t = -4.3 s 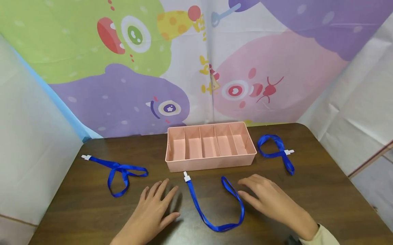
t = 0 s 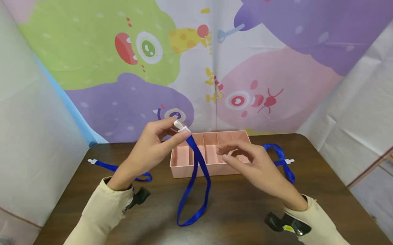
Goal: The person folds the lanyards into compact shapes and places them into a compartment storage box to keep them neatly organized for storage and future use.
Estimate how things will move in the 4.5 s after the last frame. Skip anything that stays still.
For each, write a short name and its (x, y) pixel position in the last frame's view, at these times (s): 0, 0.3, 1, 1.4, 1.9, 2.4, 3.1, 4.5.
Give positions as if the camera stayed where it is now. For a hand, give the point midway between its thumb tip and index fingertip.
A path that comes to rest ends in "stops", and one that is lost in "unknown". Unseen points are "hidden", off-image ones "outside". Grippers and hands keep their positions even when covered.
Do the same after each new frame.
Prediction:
blue lanyard with white clip: (200, 178) (211, 186) (197, 183) (198, 169) (220, 150) (225, 152) (228, 150) (244, 152)
left hand: (186, 135) (197, 147) (207, 150) (206, 159) (204, 167) (194, 168) (189, 166) (191, 174)
right hand: (219, 153) (200, 142) (215, 132) (238, 119) (266, 109) (284, 119) (296, 120) (318, 118)

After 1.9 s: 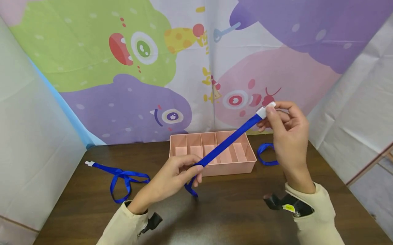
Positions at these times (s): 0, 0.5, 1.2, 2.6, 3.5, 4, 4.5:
blue lanyard with white clip: (216, 151) (222, 153) (226, 151) (242, 153) (245, 148) (242, 145) (240, 148)
left hand: (201, 168) (192, 169) (186, 167) (188, 176) (175, 176) (167, 170) (169, 170)
right hand: (263, 109) (282, 119) (294, 119) (316, 117) (323, 116) (321, 118) (315, 119)

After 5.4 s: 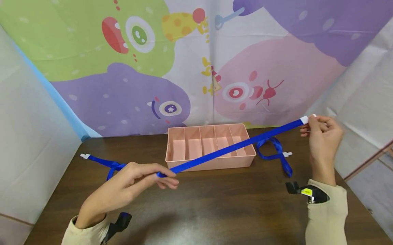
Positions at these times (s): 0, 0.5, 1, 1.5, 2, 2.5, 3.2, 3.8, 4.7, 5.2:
blue lanyard with white clip: (235, 147) (220, 160) (215, 166) (217, 168) (214, 174) (211, 184) (194, 198) (182, 195) (184, 194) (188, 195)
left hand: (167, 175) (159, 187) (154, 183) (166, 184) (169, 184) (166, 169) (176, 171) (184, 174) (188, 172) (189, 172)
right hand: (302, 117) (287, 120) (280, 119) (279, 118) (264, 121) (252, 127) (222, 145) (202, 161) (189, 167) (189, 169)

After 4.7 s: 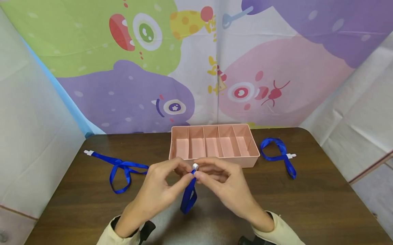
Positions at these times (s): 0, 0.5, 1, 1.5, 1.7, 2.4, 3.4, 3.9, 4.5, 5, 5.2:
blue lanyard with white clip: (189, 193) (193, 194) (197, 192) (215, 172) (219, 169) (231, 164) (220, 147) (214, 149) (210, 153) (211, 166) (210, 165)
left hand: (193, 171) (194, 171) (195, 170) (208, 176) (210, 181) (216, 187) (179, 160) (173, 159) (175, 163) (180, 189) (179, 187)
right hand: (194, 166) (194, 168) (201, 164) (222, 147) (231, 142) (247, 132) (260, 127) (254, 128) (249, 133) (241, 138) (241, 138)

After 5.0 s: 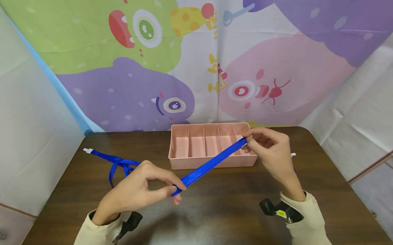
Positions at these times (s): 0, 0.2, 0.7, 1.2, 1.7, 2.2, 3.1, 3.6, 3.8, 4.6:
blue lanyard with white clip: (211, 164) (210, 163) (203, 173) (199, 169) (200, 173) (200, 170) (196, 172) (191, 173) (190, 173) (201, 159)
left hand: (180, 187) (179, 185) (172, 191) (182, 169) (185, 175) (192, 168) (195, 169) (195, 168) (195, 168) (188, 159)
right hand: (241, 136) (241, 137) (227, 145) (222, 149) (220, 153) (215, 154) (200, 164) (196, 167) (197, 166) (217, 151)

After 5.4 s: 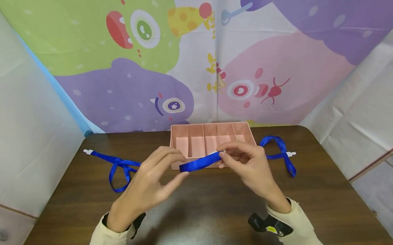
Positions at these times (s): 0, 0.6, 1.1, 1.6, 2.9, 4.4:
blue lanyard with white clip: (201, 163) (201, 169) (202, 167) (207, 174) (201, 181) (201, 167)
left hand: (187, 163) (196, 172) (194, 170) (198, 183) (197, 176) (195, 165)
right hand: (216, 152) (215, 157) (217, 155) (214, 159) (204, 170) (205, 160)

